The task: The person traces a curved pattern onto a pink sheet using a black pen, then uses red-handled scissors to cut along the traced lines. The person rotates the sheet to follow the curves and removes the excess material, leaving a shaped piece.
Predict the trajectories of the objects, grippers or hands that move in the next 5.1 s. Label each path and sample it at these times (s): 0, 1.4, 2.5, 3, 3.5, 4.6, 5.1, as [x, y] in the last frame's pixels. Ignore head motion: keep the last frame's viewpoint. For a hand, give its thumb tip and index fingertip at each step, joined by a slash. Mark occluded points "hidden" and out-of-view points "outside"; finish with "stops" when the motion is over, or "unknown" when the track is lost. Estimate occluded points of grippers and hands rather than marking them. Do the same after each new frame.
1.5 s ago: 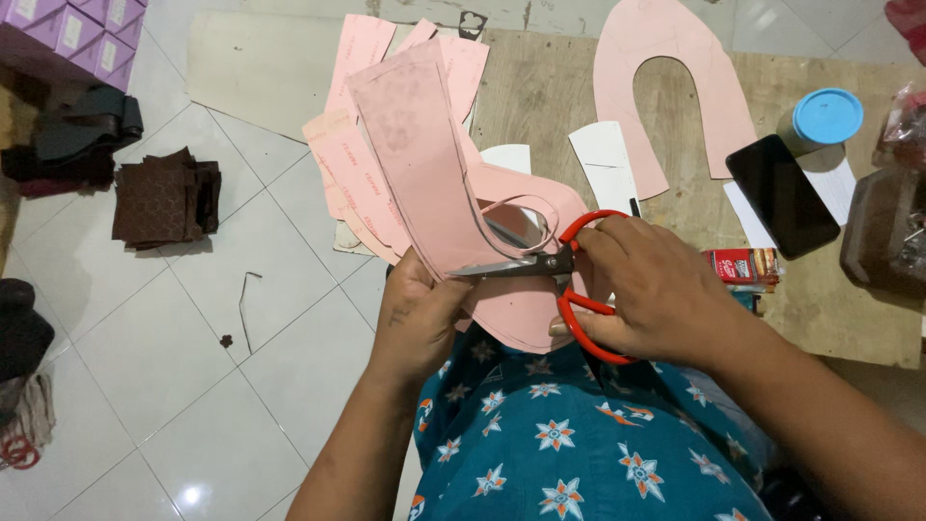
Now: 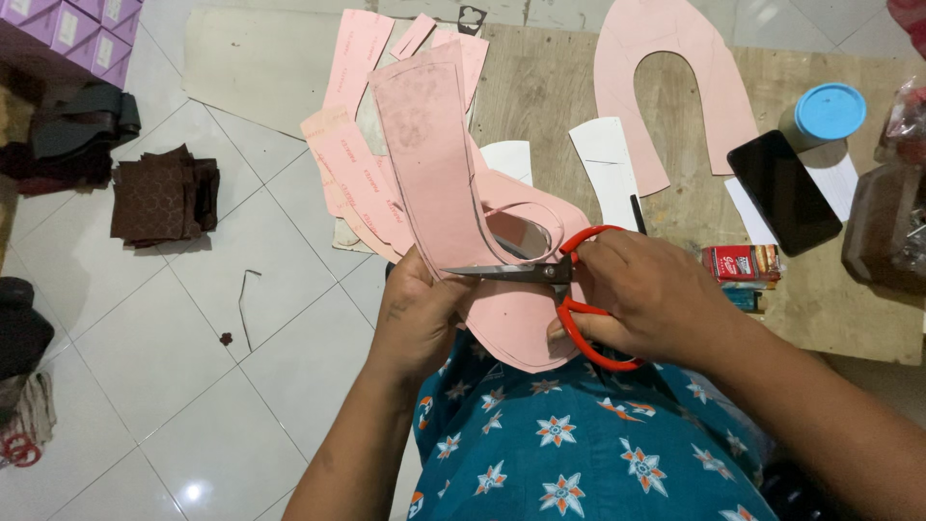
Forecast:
pink sheet with traced outline: [451, 234] [449, 238] [448, 238] [451, 239] [449, 239] [386, 203] [493, 212]
red-handled scissors: [556, 272] [552, 270] [557, 269] [556, 269] [554, 272] [580, 267] [610, 204]
left hand: [468, 273]/[482, 244] [469, 280]/[477, 245] [474, 285]/[484, 270] [476, 286]/[486, 268] [474, 284]/[484, 272] [377, 216]/[390, 178] [497, 237]/[498, 206]
right hand: [568, 321]/[584, 263] [562, 320]/[584, 261] [561, 328]/[585, 259] [560, 329]/[587, 261] [561, 330]/[585, 267] [584, 328]/[583, 270] [575, 251]/[591, 206]

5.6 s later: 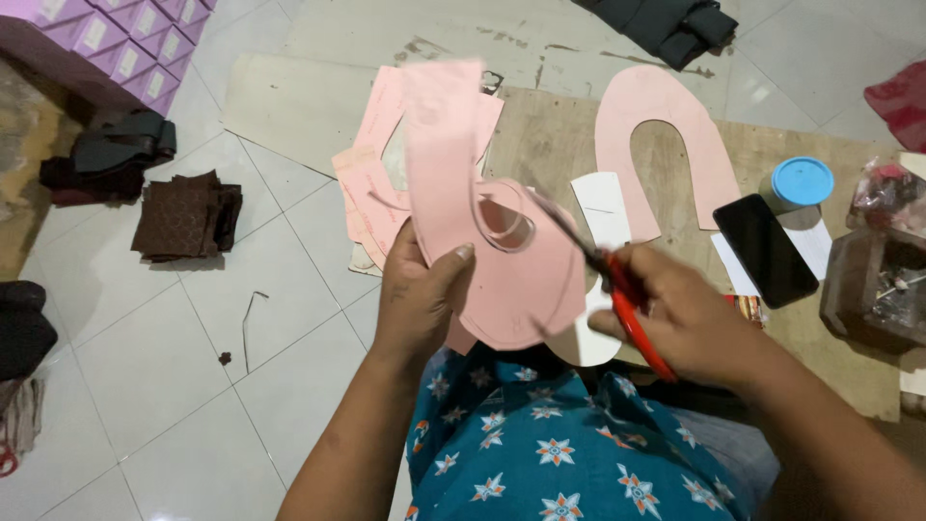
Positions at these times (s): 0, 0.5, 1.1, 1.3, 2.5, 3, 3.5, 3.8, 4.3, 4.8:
pink sheet with traced outline: [450, 229] [466, 220] [484, 246] [479, 242] [478, 244] [470, 247] [464, 245] [462, 245] [470, 247] [470, 250]
red-handled scissors: [598, 263] [570, 296] [567, 310] [566, 308] [558, 314] [553, 314] stops
left hand: [464, 249]/[463, 209] [474, 251]/[471, 231] [491, 276]/[490, 241] [492, 276]/[488, 241] [479, 268]/[485, 252] [475, 271]/[482, 256] [473, 272]/[480, 251] [472, 274]/[480, 253] [474, 263]/[484, 248] [479, 268]/[482, 254]
right hand: [595, 323]/[602, 280] [557, 342]/[585, 315] [562, 349]/[557, 314] [561, 346]/[562, 320] [552, 351]/[547, 321] [546, 349]/[558, 334] [541, 346]/[556, 339] [542, 349]/[566, 342] [547, 352]/[549, 323] [538, 354]/[535, 316]

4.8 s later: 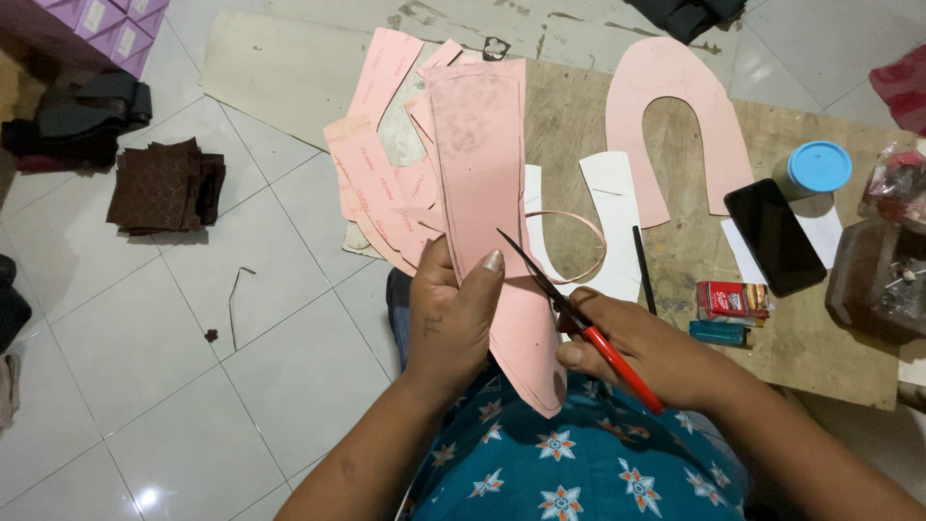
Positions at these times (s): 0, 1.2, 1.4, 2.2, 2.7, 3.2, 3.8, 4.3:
left hand: [495, 258]/[497, 242] [485, 259]/[500, 240] [483, 259]/[495, 233] [484, 260]/[493, 242] [490, 243]/[497, 223] [483, 246]/[494, 225] [484, 252]/[496, 228] [481, 251]/[489, 224]
right hand: [557, 350]/[548, 306] [552, 345]/[571, 348] [548, 342]/[570, 351] [553, 344]/[560, 345] [553, 344]/[549, 338] [549, 341]/[552, 348] [550, 343]/[549, 351] [544, 344]/[546, 353]

